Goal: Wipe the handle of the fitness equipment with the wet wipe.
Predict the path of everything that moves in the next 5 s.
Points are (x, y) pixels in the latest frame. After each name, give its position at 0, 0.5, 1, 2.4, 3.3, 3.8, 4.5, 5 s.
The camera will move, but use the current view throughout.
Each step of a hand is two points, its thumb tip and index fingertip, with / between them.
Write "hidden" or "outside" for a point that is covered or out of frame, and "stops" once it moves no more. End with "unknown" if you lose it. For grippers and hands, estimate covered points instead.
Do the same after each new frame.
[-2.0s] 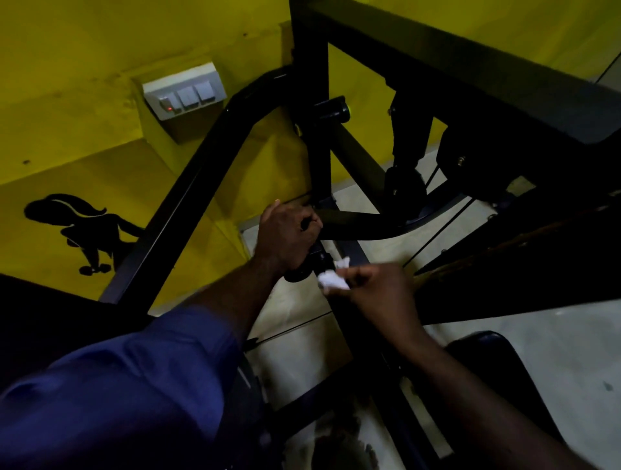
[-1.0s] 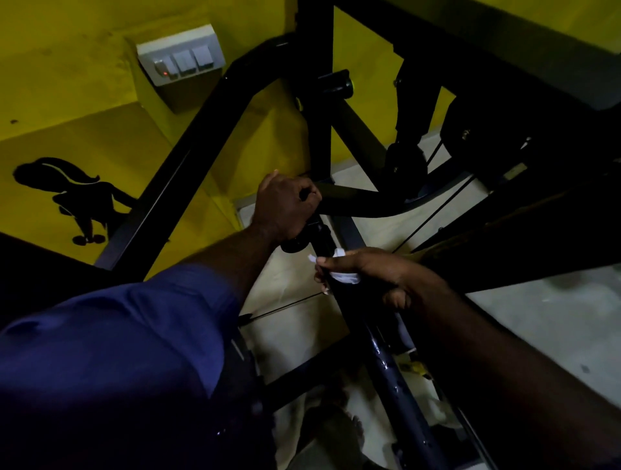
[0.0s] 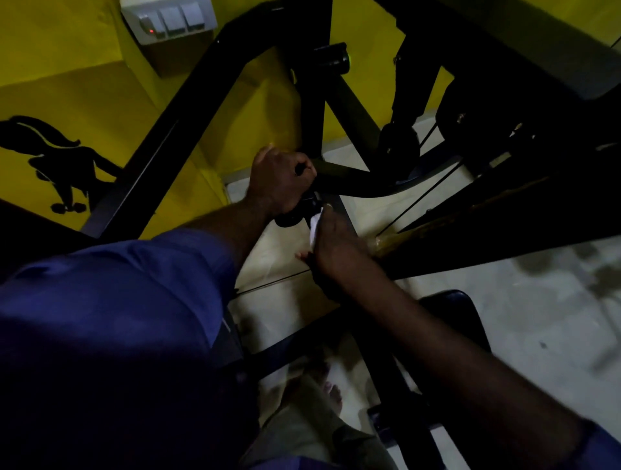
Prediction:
white wet wipe: (315, 228) (341, 291) (376, 381) (408, 372) (369, 355) (386, 413) (368, 399) outside
left hand: (311, 168)/(311, 174) (309, 167)/(307, 174) (326, 197)/(321, 188) (357, 275)/(325, 228) (354, 279)/(328, 233) (316, 330)/(337, 290) (321, 321)/(321, 299) (454, 360)/(440, 341)
right hand: (298, 259)/(327, 214) (322, 265)/(319, 226) (381, 400)/(373, 340) (401, 379)/(376, 389) (388, 388)/(365, 352) (415, 438)/(385, 404) (383, 421)/(356, 405) outside/(451, 460)

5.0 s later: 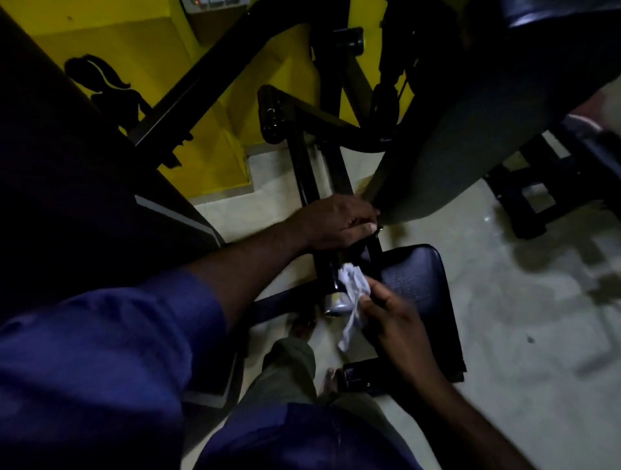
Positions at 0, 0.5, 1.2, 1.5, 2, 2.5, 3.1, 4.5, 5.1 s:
white wet wipe: (353, 296) (335, 300) (333, 315) (335, 291) (335, 296) (337, 294) (343, 304) (379, 261) (308, 195)
left hand: (370, 227)/(369, 225) (370, 228)/(359, 232) (375, 233)/(361, 232) (375, 230)/(358, 230) (376, 230)/(360, 230) (376, 231)/(359, 231) (374, 222)/(361, 228) (335, 198)/(331, 189) (348, 306)/(318, 291)
right hand: (355, 304)/(345, 275) (330, 323)/(339, 281) (317, 292)/(315, 307) (320, 297)/(320, 309) (366, 292)/(340, 282) (366, 282)/(344, 267) (327, 265)/(310, 267) (375, 238)/(357, 256) (291, 187)/(295, 197)

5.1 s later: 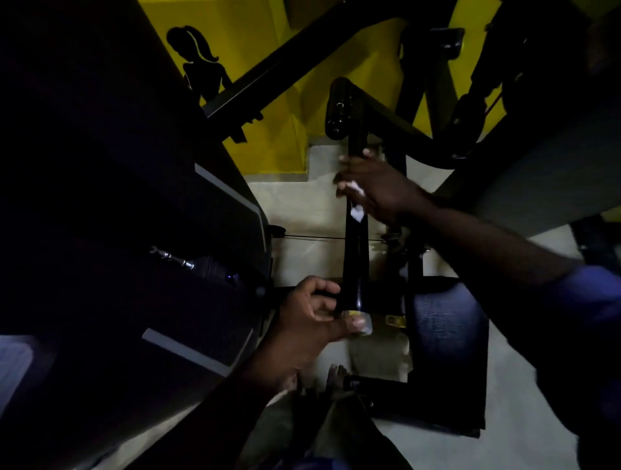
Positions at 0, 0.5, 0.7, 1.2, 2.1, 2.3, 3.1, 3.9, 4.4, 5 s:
white wet wipe: (356, 200) (377, 315) (412, 340) outside outside outside outside outside outside outside
left hand: (366, 329)/(340, 303) (370, 341)/(342, 307) (374, 361)/(351, 330) outside outside outside outside outside outside outside
right hand: (340, 188)/(343, 198) (362, 300)/(344, 279) (422, 322)/(406, 282) outside outside outside outside outside outside outside

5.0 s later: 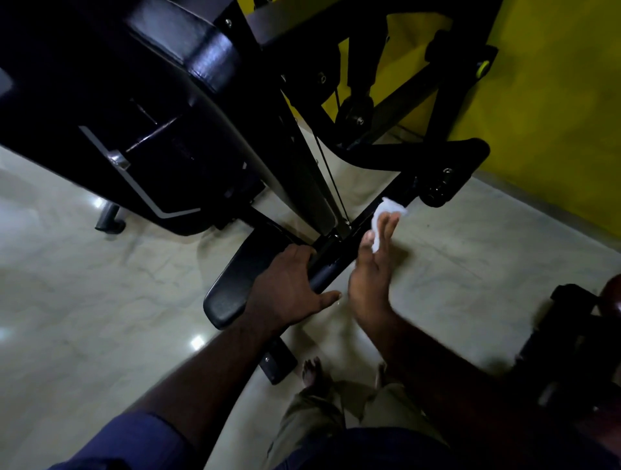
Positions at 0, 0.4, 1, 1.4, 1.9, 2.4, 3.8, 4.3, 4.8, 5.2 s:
white wet wipe: (385, 217) (373, 228) (403, 210) (356, 236) (292, 287) (263, 309) (245, 334) (250, 322) (255, 310) (272, 312)
left hand: (342, 294)/(314, 255) (339, 294)/(315, 256) (340, 292)/(315, 256) (344, 294)/(316, 247) (280, 349)/(259, 313) (268, 354)/(248, 328) (207, 381)/(197, 378) (203, 369)/(197, 366) (225, 349)/(219, 339) (229, 323)/(226, 319)
right hand: (365, 231)/(379, 211) (398, 209)/(375, 205) (371, 199)/(387, 199) (363, 226)/(350, 217) (299, 296)/(286, 285) (273, 328)/(255, 317) (250, 352)/(252, 344) (248, 343)/(250, 338) (244, 336)/(249, 330) (282, 304)/(279, 295)

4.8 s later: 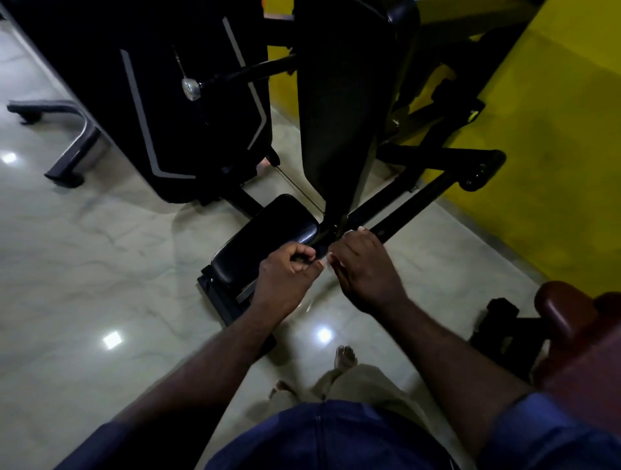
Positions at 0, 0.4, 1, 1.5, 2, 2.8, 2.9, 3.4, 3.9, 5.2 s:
white wet wipe: (349, 235) (354, 242) (368, 229) (362, 261) (379, 228) (418, 204) (429, 204) (430, 189) (434, 177) (357, 265)
left hand: (323, 262)/(314, 255) (326, 241)/(321, 239) (346, 258)/(345, 252) (348, 261)/(339, 254) (362, 257)/(352, 220) (413, 205)/(399, 212) (412, 205)/(399, 213) (413, 204)/(407, 214) (379, 222)/(359, 245) (341, 244)/(346, 244)
right hand: (336, 255)/(336, 254) (370, 234)/(359, 231) (381, 241)/(378, 223) (366, 248)/(356, 240) (387, 224)/(377, 218) (421, 193)/(415, 203) (420, 204)/(428, 196) (422, 198)/(413, 197) (420, 186)/(412, 193) (364, 256)/(354, 249)

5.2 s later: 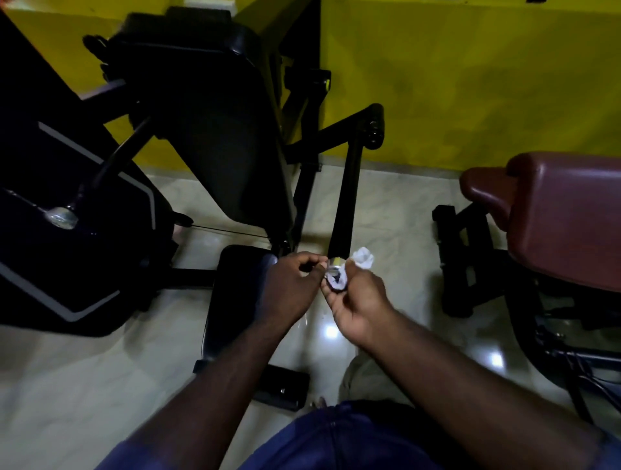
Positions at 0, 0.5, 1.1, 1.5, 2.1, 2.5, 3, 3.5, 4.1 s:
white wet wipe: (347, 269) (364, 272) (569, 329) outside (587, 382) (547, 384) (557, 386) (573, 438) (566, 438)
left hand: (323, 263)/(327, 260) (373, 263)/(366, 252) (563, 283)/(564, 276) outside (557, 360)/(564, 355) (534, 359)/(564, 356) (531, 362)/(569, 355) (559, 383)/(598, 390) (546, 391)/(588, 408)
right hand: (347, 258)/(335, 257) (369, 264)/(358, 271) (601, 325)/(582, 315) outside (585, 379)/(588, 378) (559, 378)/(556, 383) (562, 371)/(553, 378) (582, 437)/(562, 441) (567, 428)/(563, 426)

